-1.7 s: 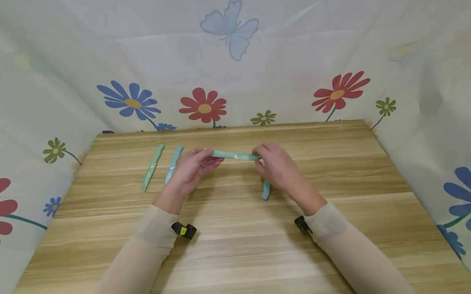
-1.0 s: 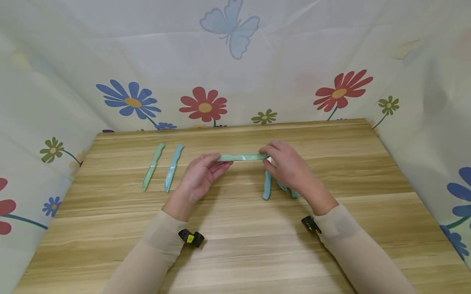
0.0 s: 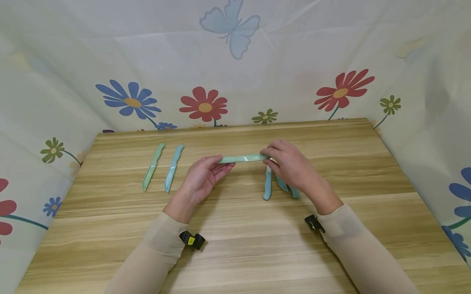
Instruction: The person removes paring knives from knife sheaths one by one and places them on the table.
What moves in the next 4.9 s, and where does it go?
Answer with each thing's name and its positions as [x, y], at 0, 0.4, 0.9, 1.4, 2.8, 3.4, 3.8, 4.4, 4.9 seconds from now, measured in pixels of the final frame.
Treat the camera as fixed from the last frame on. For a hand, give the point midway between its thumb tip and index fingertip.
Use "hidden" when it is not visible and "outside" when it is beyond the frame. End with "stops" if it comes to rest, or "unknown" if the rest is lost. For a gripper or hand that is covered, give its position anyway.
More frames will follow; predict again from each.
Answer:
green paring knife with white blade: [241, 158] [241, 159] [241, 160] [242, 160] [242, 161] [246, 166] stops
left hand: [221, 157] [217, 153] [228, 155] [235, 160] [234, 162] [237, 166] stops
right hand: [257, 158] [257, 159] [256, 159] [257, 159] [255, 160] [249, 165] stops

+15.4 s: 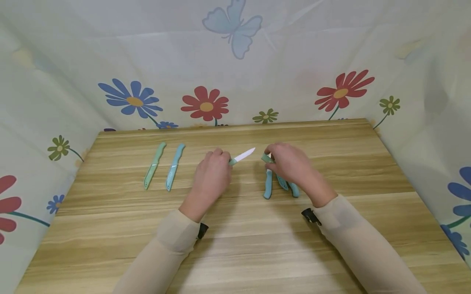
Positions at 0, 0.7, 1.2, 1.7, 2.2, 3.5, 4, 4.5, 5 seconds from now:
green paring knife with white blade: [235, 160] [239, 162] [242, 164] [245, 166] [247, 167] [251, 170] stops
green knife sheath: [267, 159] [259, 162] [258, 175] [260, 181] stops
left hand: [225, 164] [230, 168] [234, 172] [238, 173] [239, 174] [244, 170] [240, 165] [236, 163] [220, 158]
right hand: [260, 161] [251, 160] [251, 168] [251, 172] [251, 173] [253, 167] [251, 162] [250, 162] [247, 165]

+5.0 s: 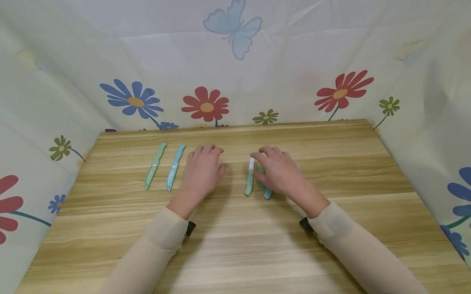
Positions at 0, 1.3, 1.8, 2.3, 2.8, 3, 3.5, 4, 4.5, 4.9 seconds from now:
blue paring knife with sheath: [175, 167] [175, 167] [175, 170] [177, 170] [180, 168] [182, 167] [187, 165] [192, 164] stops
left hand: [220, 158] [180, 145] [179, 146] [179, 146] [178, 149] [178, 150] [181, 153] stops
right hand: [247, 165] [221, 168] [218, 169] [218, 169] [215, 171] [214, 172] [206, 177] [203, 184] [203, 183] [206, 179]

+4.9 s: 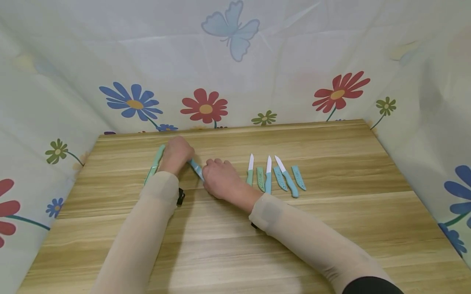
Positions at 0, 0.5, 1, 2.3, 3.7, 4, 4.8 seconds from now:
blue paring knife with sheath: [194, 165] [200, 160] [209, 156] [239, 156] [249, 160] stops
left hand: [183, 153] [187, 146] [191, 138] [211, 148] [221, 156] [221, 156] [238, 159]
right hand: [206, 180] [211, 175] [221, 170] [252, 158] [260, 162] stops

